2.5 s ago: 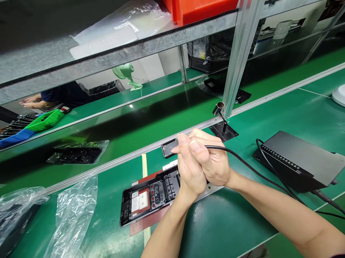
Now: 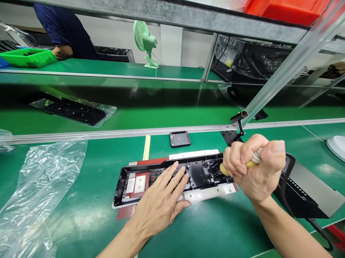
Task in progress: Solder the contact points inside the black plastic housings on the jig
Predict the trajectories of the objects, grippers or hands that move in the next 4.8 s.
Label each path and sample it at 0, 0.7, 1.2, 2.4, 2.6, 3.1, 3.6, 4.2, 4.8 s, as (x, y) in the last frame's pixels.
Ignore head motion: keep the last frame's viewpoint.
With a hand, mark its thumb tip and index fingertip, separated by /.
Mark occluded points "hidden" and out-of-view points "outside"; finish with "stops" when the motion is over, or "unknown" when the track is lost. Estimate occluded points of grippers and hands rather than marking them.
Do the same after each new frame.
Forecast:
corded soldering iron with yellow grip: (245, 162) (242, 164) (243, 163) (243, 166) (243, 167) (242, 165) (241, 164) stops
left hand: (188, 201)/(188, 176) (188, 199)/(185, 178) (188, 198)/(185, 178) (189, 197)/(184, 178) (188, 197)/(184, 178) (188, 195)/(184, 178) stops
right hand: (274, 137)/(248, 163) (279, 138)/(247, 165) (282, 142)/(247, 166) (280, 144)/(249, 170) (282, 146)/(250, 172) (273, 141)/(247, 169) (273, 140)/(247, 169) (272, 141)/(246, 169) (270, 140)/(245, 169)

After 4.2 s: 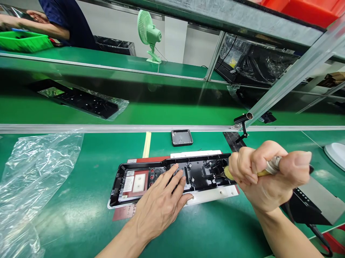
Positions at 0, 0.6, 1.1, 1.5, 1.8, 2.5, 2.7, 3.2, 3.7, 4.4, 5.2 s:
right hand: (296, 145)/(261, 174) (296, 144)/(260, 174) (288, 143)/(257, 173) (289, 144)/(256, 173) (294, 143)/(254, 171) (283, 143)/(253, 171) (280, 143)/(254, 172) (280, 141)/(255, 170) (282, 140)/(256, 169) (289, 138)/(259, 168) (277, 136)/(260, 165)

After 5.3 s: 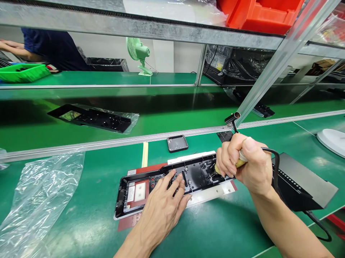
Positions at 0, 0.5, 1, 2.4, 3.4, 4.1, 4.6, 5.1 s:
corded soldering iron with yellow grip: (234, 162) (233, 161) (232, 162) (231, 161) (233, 152) (224, 158) (218, 160) (217, 160)
left hand: (187, 194)/(186, 183) (187, 195)/(186, 184) (187, 196)/(185, 183) (182, 197)/(181, 185) (181, 199)/(181, 185) (183, 199)/(182, 184) stops
right hand: (242, 138)/(238, 163) (235, 135)/(236, 157) (232, 139)/(238, 160) (232, 136)/(237, 157) (249, 116)/(244, 145) (225, 135)/(234, 157) (220, 136)/(229, 158) (219, 137)/(229, 160)

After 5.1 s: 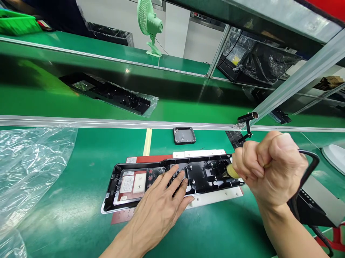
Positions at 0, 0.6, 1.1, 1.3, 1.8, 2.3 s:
corded soldering iron with yellow grip: (253, 165) (253, 165) (254, 166) (257, 168) (276, 167) (264, 154)
right hand: (266, 135)/(270, 166) (266, 137)/(269, 167) (267, 141)/(270, 170) (274, 143)/(274, 172) (306, 144)/(301, 177) (288, 120)/(285, 155)

